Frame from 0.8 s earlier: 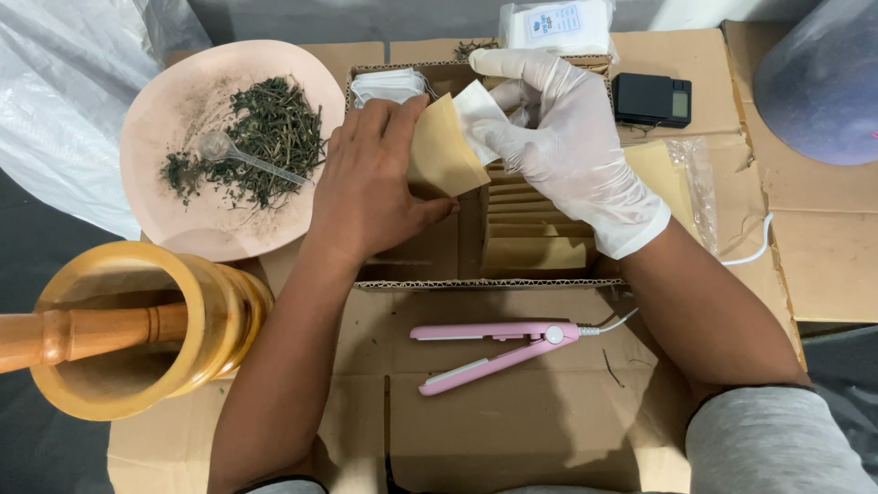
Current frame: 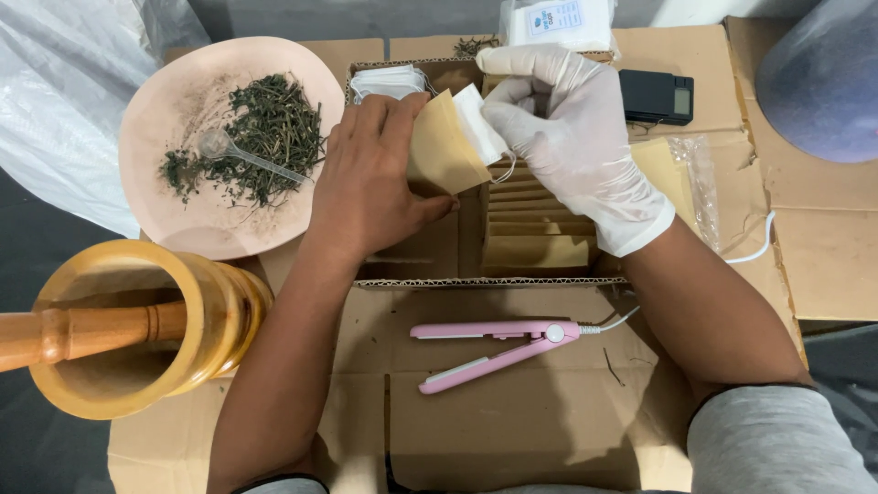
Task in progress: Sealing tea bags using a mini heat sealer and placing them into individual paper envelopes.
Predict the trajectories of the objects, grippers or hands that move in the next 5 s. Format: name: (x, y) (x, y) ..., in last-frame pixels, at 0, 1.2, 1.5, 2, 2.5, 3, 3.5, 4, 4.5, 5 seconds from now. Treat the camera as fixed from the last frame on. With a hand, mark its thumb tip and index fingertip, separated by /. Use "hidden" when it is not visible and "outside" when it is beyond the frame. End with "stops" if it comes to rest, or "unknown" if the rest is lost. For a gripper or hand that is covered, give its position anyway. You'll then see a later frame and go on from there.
brown paper envelope: (443, 145) (444, 147) (443, 147) (442, 146) (447, 135) (450, 130) (453, 123) stops
right hand: (491, 110)/(481, 61) (476, 130)/(464, 74) (476, 132)/(465, 68) (460, 161)/(458, 52) (458, 150)/(471, 38) (469, 130)/(475, 39) (464, 126)/(479, 36) (463, 120)/(503, 13) (466, 121)/(495, 22) (464, 122)/(484, 25)

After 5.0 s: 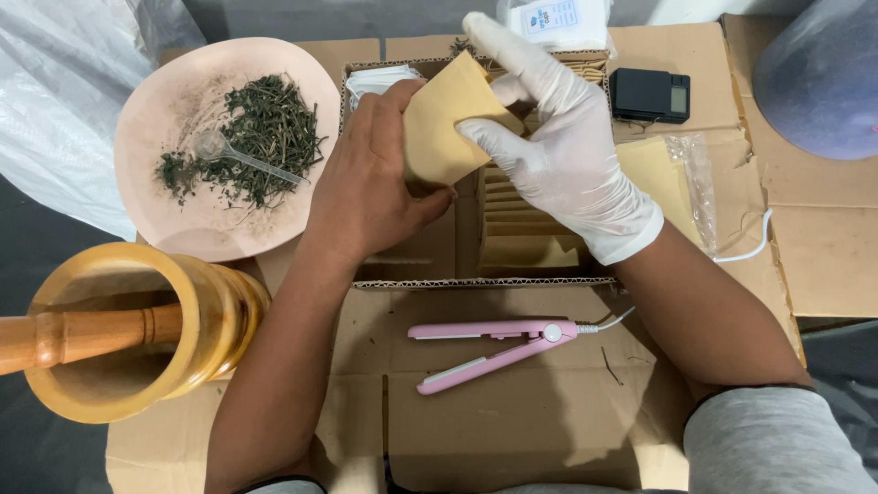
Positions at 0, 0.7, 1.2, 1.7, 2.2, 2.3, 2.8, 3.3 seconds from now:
brown paper envelope: (450, 121) (429, 126) (416, 118) (443, 155) (438, 141) (423, 128) (431, 178) (433, 160)
left hand: (450, 195)/(416, 86) (453, 176)/(402, 67) (454, 168)/(381, 61) (461, 213)/(437, 100) (463, 198)/(413, 83) (462, 187)/(395, 75) (411, 132)/(390, 87) (412, 134)/(400, 104)
right hand: (460, 122)/(479, 25) (479, 148)/(461, 45) (460, 152)/(444, 98) (461, 143)/(453, 77) (468, 126)/(460, 61) (450, 147)/(447, 88) (462, 141)/(441, 105) (463, 116)/(460, 105)

